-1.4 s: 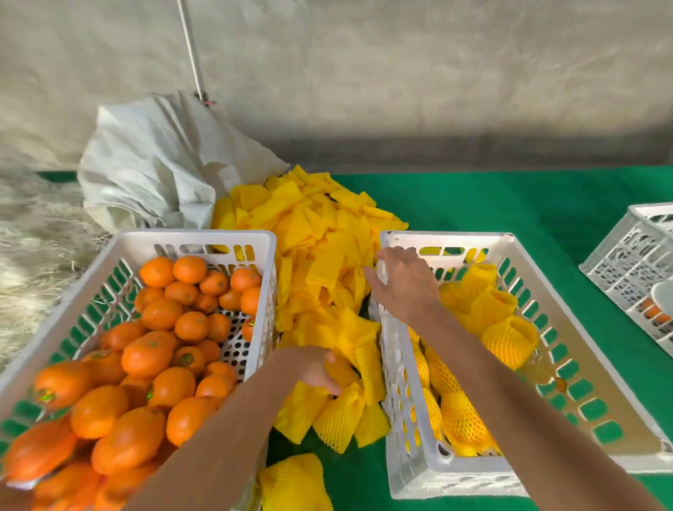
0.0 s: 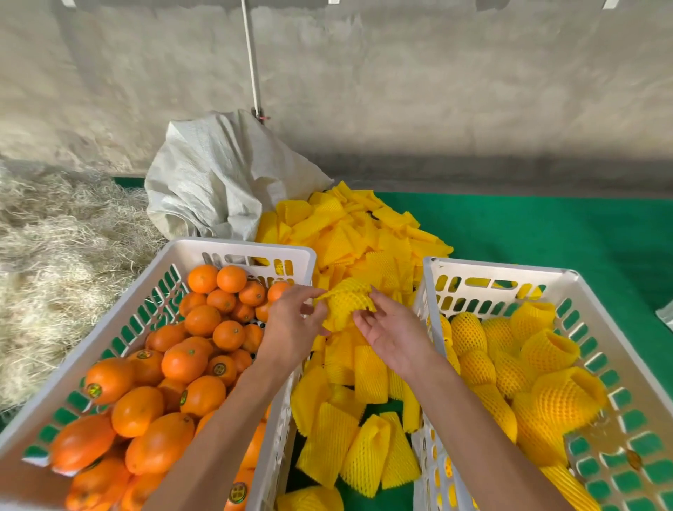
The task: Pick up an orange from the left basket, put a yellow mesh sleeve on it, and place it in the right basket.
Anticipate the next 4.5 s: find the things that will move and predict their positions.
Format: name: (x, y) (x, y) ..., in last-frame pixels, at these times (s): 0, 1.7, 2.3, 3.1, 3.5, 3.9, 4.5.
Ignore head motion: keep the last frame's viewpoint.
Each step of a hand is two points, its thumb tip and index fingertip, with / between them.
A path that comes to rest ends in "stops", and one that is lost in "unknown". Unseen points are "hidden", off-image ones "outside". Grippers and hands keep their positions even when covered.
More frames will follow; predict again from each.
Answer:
yellow mesh sleeve: (347, 302) (340, 315) (382, 284) (370, 330) (362, 335) (351, 300) (347, 297)
orange: hidden (241, 370) (364, 298) (357, 309) (356, 319) (354, 311) (345, 311)
left hand: (322, 299)/(327, 297) (262, 383)/(241, 351) (360, 296)/(357, 296) (359, 303)/(351, 305) (363, 308)/(346, 315) (349, 295)/(347, 301) (364, 307)/(327, 293)
right hand: (365, 293)/(361, 289) (348, 310)/(359, 295) (385, 283)/(381, 273) (378, 292)/(378, 282) (369, 300)/(369, 300) (367, 297)/(366, 287) (371, 316)/(372, 310)

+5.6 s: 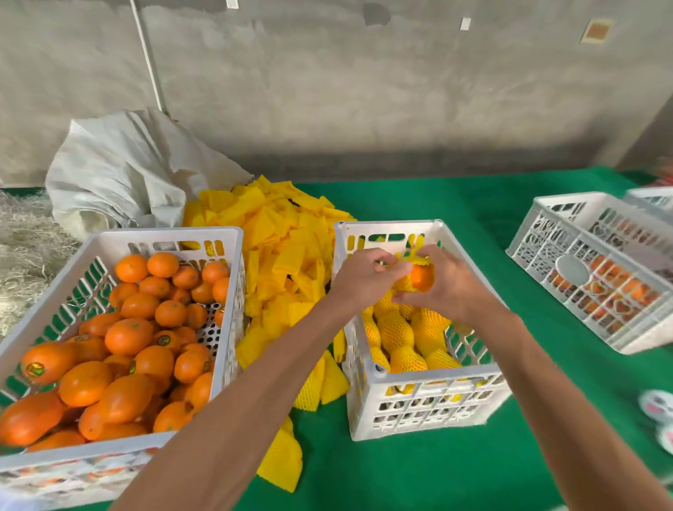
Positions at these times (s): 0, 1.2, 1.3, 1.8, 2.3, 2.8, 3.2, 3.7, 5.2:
yellow mesh sleeve: (411, 274) (447, 330) stops
orange: (421, 277) hidden hidden (460, 335) stops
yellow mesh sleeve: (310, 386) (310, 386) (303, 392) (302, 316) (277, 259) (275, 261) (285, 262) (279, 262) (280, 267)
left hand: (409, 261)/(397, 262) (323, 335)/(314, 318) (320, 377)/(309, 348) (289, 303)/(288, 293) (282, 252)/(271, 244) (267, 253)/(271, 253) (265, 257)/(266, 251) (253, 240)/(267, 243) (203, 346)/(212, 326)
right hand: (393, 300)/(415, 257) (382, 260)/(379, 256) (357, 256)/(349, 248) (292, 251)/(292, 255) (283, 244)/(279, 246) (282, 251)/(278, 247) (296, 243)/(291, 244) (289, 237)/(279, 240) (287, 238)/(286, 239)

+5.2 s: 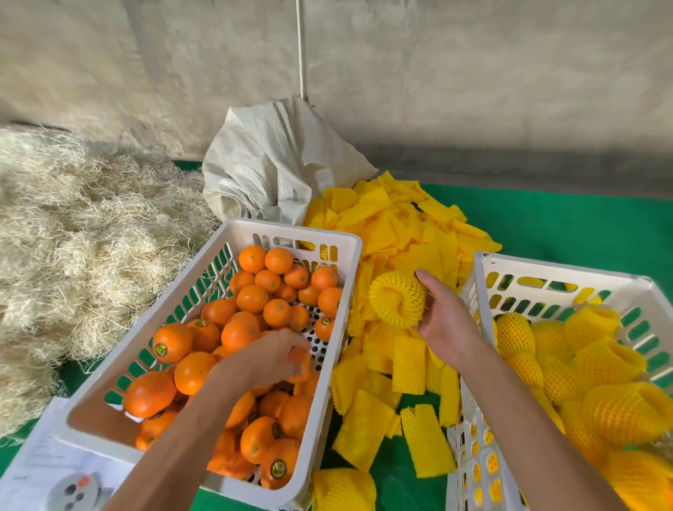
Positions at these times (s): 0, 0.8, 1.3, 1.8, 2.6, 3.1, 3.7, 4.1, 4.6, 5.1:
yellow mesh sleeve: (397, 298) (406, 272) (389, 281) (377, 278) (409, 296) (397, 285) (554, 337) outside (663, 500) outside
orange: (298, 363) (398, 276) (390, 277) (378, 279) (410, 307) (399, 286) (554, 339) outside (663, 502) outside
left hand: (300, 368)/(312, 344) (388, 278)/(402, 266) (371, 278)/(383, 272) (365, 280)/(376, 273) (392, 279)/(412, 285) (386, 276)/(398, 281) (398, 295)/(411, 306) (399, 308)/(407, 318) (400, 312)/(408, 323) (400, 313)/(406, 323)
right hand: (417, 272)/(412, 268) (395, 288)/(394, 276) (425, 272)/(422, 264) (387, 291)/(404, 258) (429, 281)/(416, 288) (394, 283)/(414, 255) (524, 326)/(561, 303) (653, 507)/outside outside (592, 409)/(621, 421)

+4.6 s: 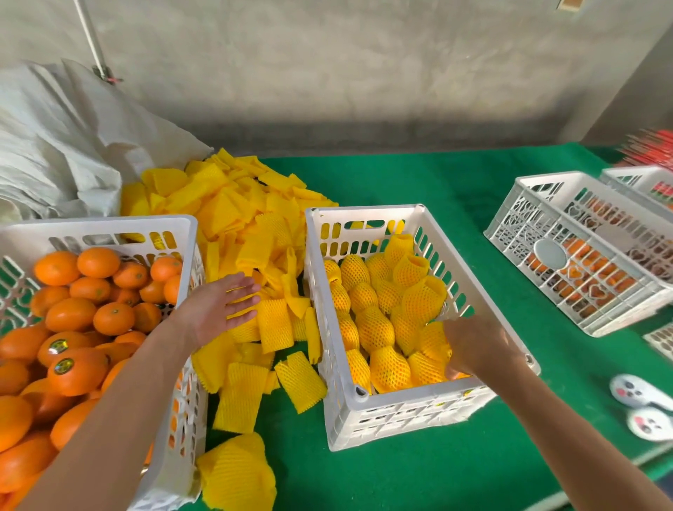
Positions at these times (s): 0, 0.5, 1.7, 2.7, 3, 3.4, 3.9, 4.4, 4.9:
yellow mesh sleeve: (436, 342) (460, 360) stops
orange: (436, 343) (455, 366) hidden hidden hidden hidden hidden hidden hidden
yellow mesh sleeve: hidden hidden (235, 262) (253, 265) (250, 264) (250, 244) (251, 246) (252, 245) (260, 234)
orange: hidden hidden hidden hidden hidden hidden hidden (169, 272) (223, 240)
left hand: (245, 276)/(256, 284) (246, 277)/(256, 285) (242, 278)/(232, 282) (232, 275)/(239, 272) (224, 242)/(248, 253) (175, 239)/(178, 237) (191, 317)/(169, 309) (181, 280)/(161, 258) (235, 247)/(209, 224)
right hand: (451, 373)/(451, 340) (395, 302)/(412, 303) (221, 259)/(234, 267) (269, 255)/(270, 251) (263, 235)/(262, 242) (267, 220)/(261, 226) (264, 225)/(260, 230) (267, 221)/(266, 229) (271, 236)/(264, 224)

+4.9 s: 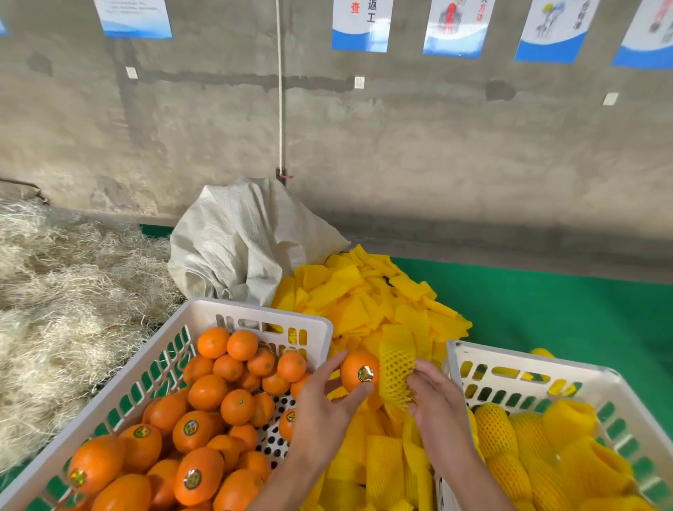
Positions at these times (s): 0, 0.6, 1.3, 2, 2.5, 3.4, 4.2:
yellow mesh sleeve: (397, 369) (364, 377) (354, 373) (368, 372) (378, 374) (378, 380) (483, 348)
orange: (360, 371) (362, 380) (354, 374) (365, 376) (378, 377) (376, 382) (483, 349)
left hand: (371, 383)/(350, 348) (361, 368)/(360, 346) (331, 359)/(349, 356) (341, 349)/(362, 356) (348, 364)/(346, 380) (361, 373)/(374, 372) (348, 364)/(365, 365)
right hand: (409, 375)/(404, 359) (354, 401)/(371, 360) (390, 366)/(378, 369) (404, 368)/(387, 378) (357, 392)/(407, 340) (375, 371)/(395, 362) (466, 349)/(512, 336)

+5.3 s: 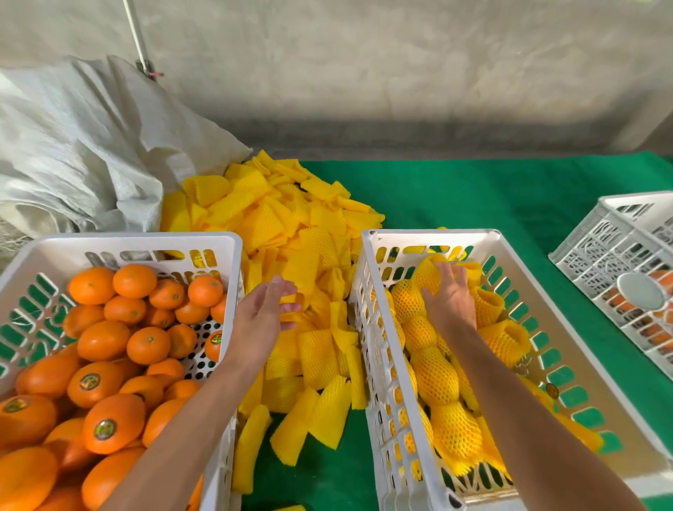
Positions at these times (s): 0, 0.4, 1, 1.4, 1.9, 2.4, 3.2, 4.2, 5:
yellow mesh sleeve: hidden hidden hidden (323, 353) (297, 276) (299, 264) (302, 263) (295, 261) (278, 274)
orange: (214, 347) (214, 347) (214, 347) (214, 347) (214, 347) (214, 347) (214, 347) (234, 258) (273, 295)
left hand: (275, 278)/(293, 287) (278, 280)/(295, 291) (321, 324)/(315, 315) (336, 317)/(325, 305) (295, 281)/(282, 276) (275, 279)/(282, 268) (224, 253)/(237, 261) (261, 273)/(233, 238) (305, 311)/(280, 252)
right hand: (421, 290)/(437, 265) (421, 299)/(437, 277) (390, 245)/(404, 237) (322, 259)/(326, 246) (305, 254)/(309, 269) (314, 266)/(317, 273) (320, 239)/(310, 240) (311, 245)/(304, 243) (276, 274)/(270, 279)

